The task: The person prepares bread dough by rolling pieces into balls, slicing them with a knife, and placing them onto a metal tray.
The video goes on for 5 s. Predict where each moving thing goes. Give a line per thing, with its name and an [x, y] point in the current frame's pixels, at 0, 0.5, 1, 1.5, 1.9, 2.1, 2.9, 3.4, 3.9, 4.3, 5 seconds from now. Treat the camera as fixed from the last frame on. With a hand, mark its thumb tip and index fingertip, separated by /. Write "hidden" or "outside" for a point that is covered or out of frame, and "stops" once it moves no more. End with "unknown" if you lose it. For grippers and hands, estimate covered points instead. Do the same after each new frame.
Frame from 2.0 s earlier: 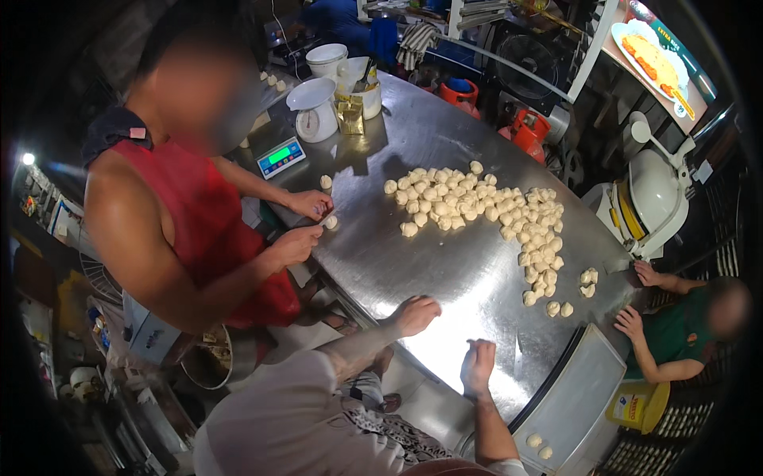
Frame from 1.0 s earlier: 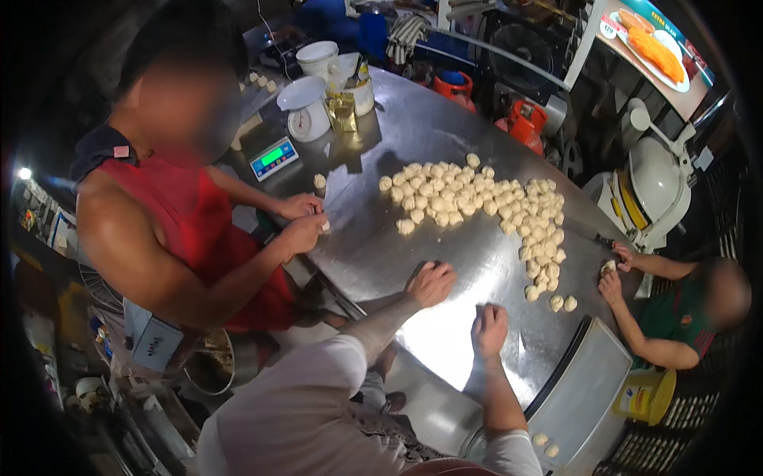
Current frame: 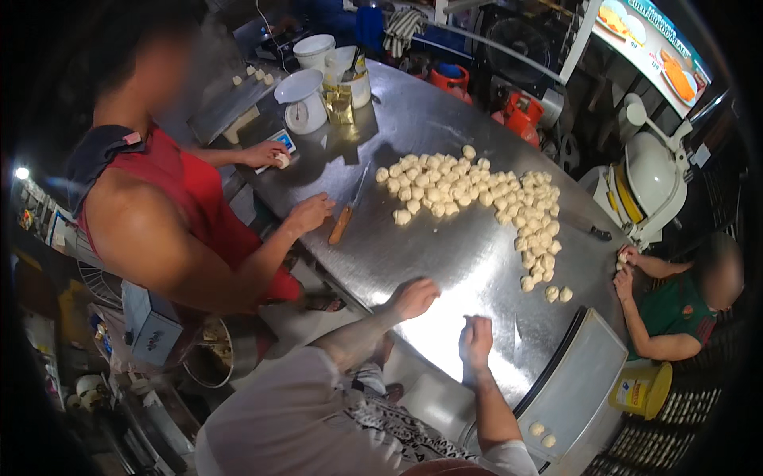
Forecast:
left hand: [430, 290]/[433, 290] [424, 286]/[429, 286] [427, 291]/[431, 289] [441, 283]/[447, 280] [452, 278]/[456, 277] [425, 298]/[430, 297] [427, 299]/[432, 296] [440, 283]/[444, 284] [444, 277]/[449, 274] [426, 290]/[430, 288] [428, 301]/[429, 296]
right hand: [472, 325]/[470, 317] [476, 322]/[473, 315] [482, 304]/[482, 296] [480, 300]/[481, 291] [474, 302]/[475, 291] [472, 326]/[469, 317] [465, 323]/[462, 312] [473, 309]/[471, 298] [472, 301]/[471, 293] [473, 322]/[472, 312] [476, 332]/[476, 333]

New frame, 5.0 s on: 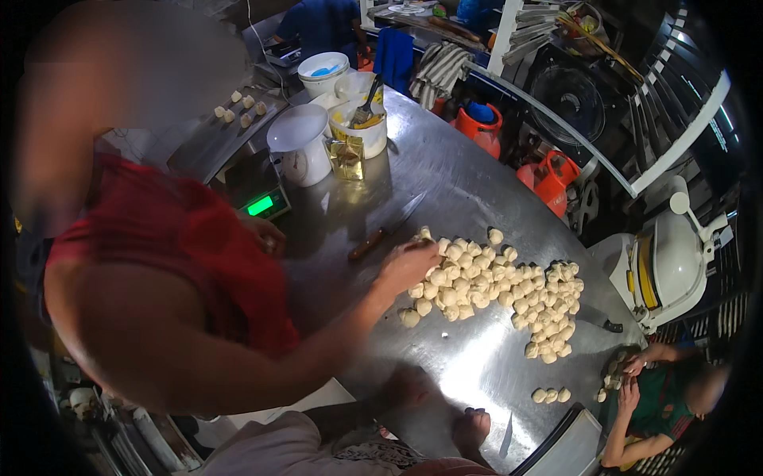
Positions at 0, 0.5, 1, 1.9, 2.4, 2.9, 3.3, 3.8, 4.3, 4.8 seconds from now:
small knife: [507, 437] [507, 437] [507, 437] [507, 437] [507, 437] [507, 437] [500, 433] [492, 428] [480, 457] [467, 443]
left hand: [424, 393]/[426, 389] [424, 391]/[423, 389] [437, 389]/[445, 377] [315, 270]/[322, 262] [268, 273]/[271, 264] [362, 285]/[361, 271] [437, 423]/[449, 411] [438, 418]/[450, 398] [445, 422]/[458, 400] [453, 422]/[464, 410]
right hand: [468, 417]/[467, 418] [460, 415]/[463, 416] [526, 370]/[534, 356] [676, 379]/[698, 348] [646, 333]/[659, 303] [622, 301]/[629, 273] [495, 422]/[510, 417] [492, 421]/[501, 423] [476, 446]/[475, 443] [454, 446]/[465, 433]

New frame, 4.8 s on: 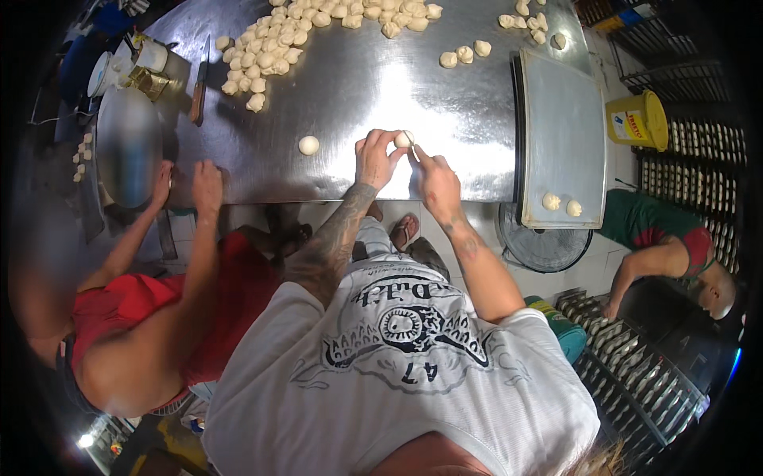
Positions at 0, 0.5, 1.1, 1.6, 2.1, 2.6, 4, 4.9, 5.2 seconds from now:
small knife: [414, 149] [428, 177] [350, 147] [306, 136] [338, 152] hidden [455, 127] stops
dough ball: [309, 145] [309, 145] [309, 145] [320, 146] [326, 146] [321, 147] [547, 172] hidden hidden
dough ball: [403, 139] [405, 142] [410, 147] [410, 147] [410, 147] [408, 148] [589, 205] hidden hidden
left hand: [405, 152]/[400, 132] [406, 155]/[398, 130] [330, 159]/[300, 139] [330, 156]/[316, 140] [339, 159]/[322, 142] [327, 154]/[314, 142] [534, 182]/[533, 159] [309, 80]/[296, 77] [284, 60]/[279, 59]
right hand: [423, 171]/[418, 149] [432, 182]/[426, 161] [374, 166]/[361, 140] [346, 159]/[327, 137] [376, 169]/[351, 148] [402, 152]/[402, 128] [579, 207]/[590, 199] [337, 72]/[336, 54] [314, 66]/[318, 57]

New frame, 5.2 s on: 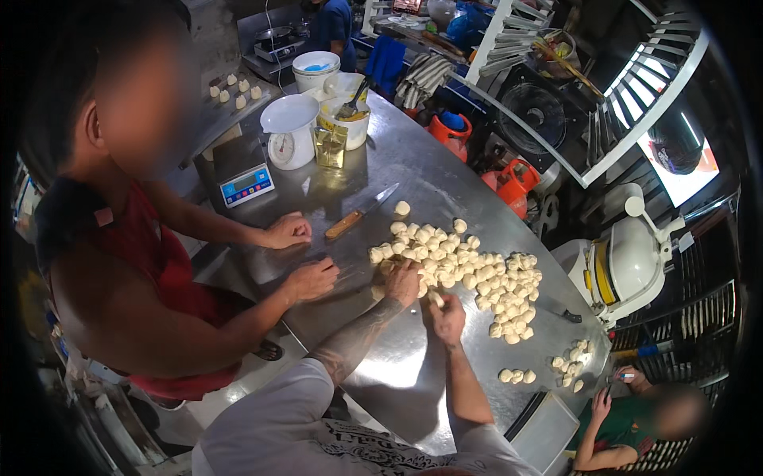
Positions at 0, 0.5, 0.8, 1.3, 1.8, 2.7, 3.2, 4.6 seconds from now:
dough ball: [436, 300] [438, 421] hidden hidden hidden hidden hidden hidden
left hand: [420, 275]/[418, 268] [397, 367]/[398, 357] [403, 374]/[410, 370] [396, 373]/[402, 370] [409, 365]/[416, 361] [409, 366]/[417, 366] [399, 371]/[405, 370] [408, 368]/[414, 367]
right hand: [432, 303]/[440, 299] [432, 412]/[445, 406] [423, 402]/[421, 395] [434, 410]/[431, 404] [437, 392]/[436, 386] [437, 391]/[435, 385] [434, 408]/[430, 403] [444, 384]/[444, 378]

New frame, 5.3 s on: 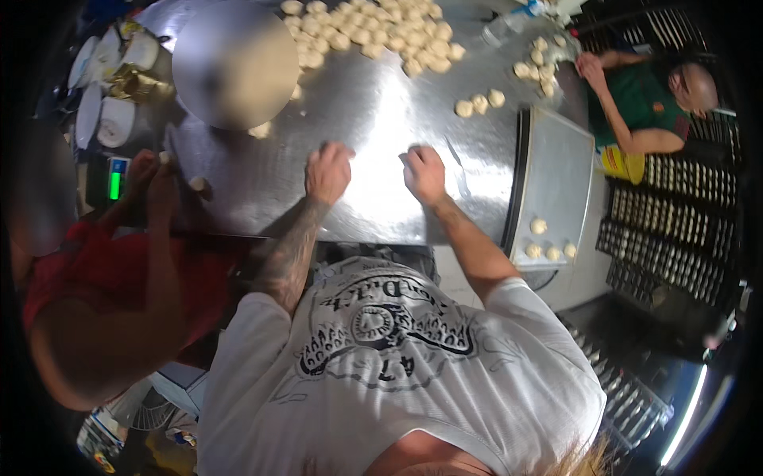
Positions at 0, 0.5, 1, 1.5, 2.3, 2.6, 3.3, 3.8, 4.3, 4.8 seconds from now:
small knife: [458, 164] [438, 159] [413, 172] [428, 207] [350, 172] [339, 159] [444, 166] [441, 139] stops
dough ball: hidden [333, 166] [333, 166] [333, 166] [340, 165] [348, 169] [344, 170] [411, 189] [546, 223] [548, 224]
dough ball: hidden [404, 165] [402, 170] [408, 172] [411, 178] [411, 178] [411, 178] [445, 197] [573, 232] [572, 234]
left hand: [343, 159]/[349, 155] [380, 174]/[378, 155] [401, 182]/[396, 161] [404, 180]/[399, 166] [346, 176]/[336, 158] [351, 182]/[340, 159] [355, 187]/[336, 156] [414, 197]/[407, 178] [539, 228]/[545, 212] [536, 230]/[544, 208]
right hand: [404, 164]/[401, 156] [441, 175]/[454, 171] [422, 198]/[417, 179] [435, 215]/[428, 195] [370, 191]/[358, 172] [368, 187]/[357, 167] [448, 192]/[445, 173] [431, 206]/[439, 181] [562, 231]/[577, 225] [558, 239]/[571, 232]

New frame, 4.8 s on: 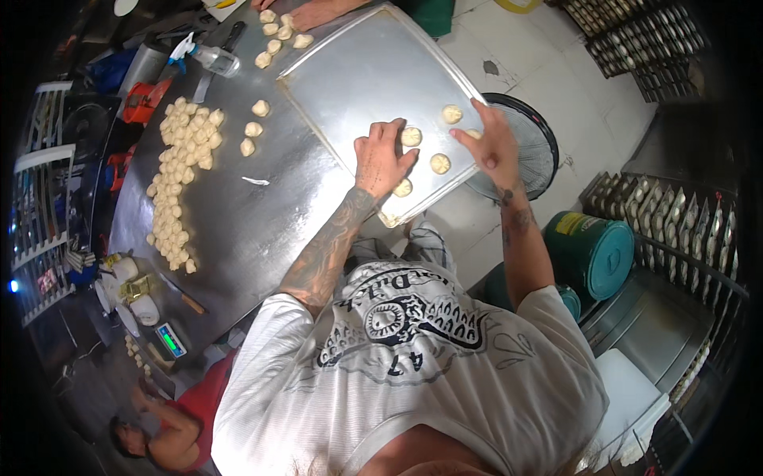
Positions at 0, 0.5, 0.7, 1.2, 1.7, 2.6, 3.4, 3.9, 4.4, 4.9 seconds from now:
left hand: [412, 153]/[400, 124] [308, 208]/[306, 197] [260, 202]/[284, 181] [187, 205]/[180, 203] [260, 247]/[249, 243] [248, 237]/[245, 230] [247, 236]/[247, 230] [257, 236]/[257, 230] [265, 251]/[267, 247] [256, 243]/[258, 236]
right hand: [457, 133]/[471, 107] [416, 123]/[431, 100] [271, 240]/[262, 207] [190, 204]/[186, 191] [304, 223]/[301, 210] [280, 218]/[274, 221] [280, 215]/[270, 218] [275, 216]/[265, 217] [286, 220]/[279, 222] [290, 215]/[282, 217]

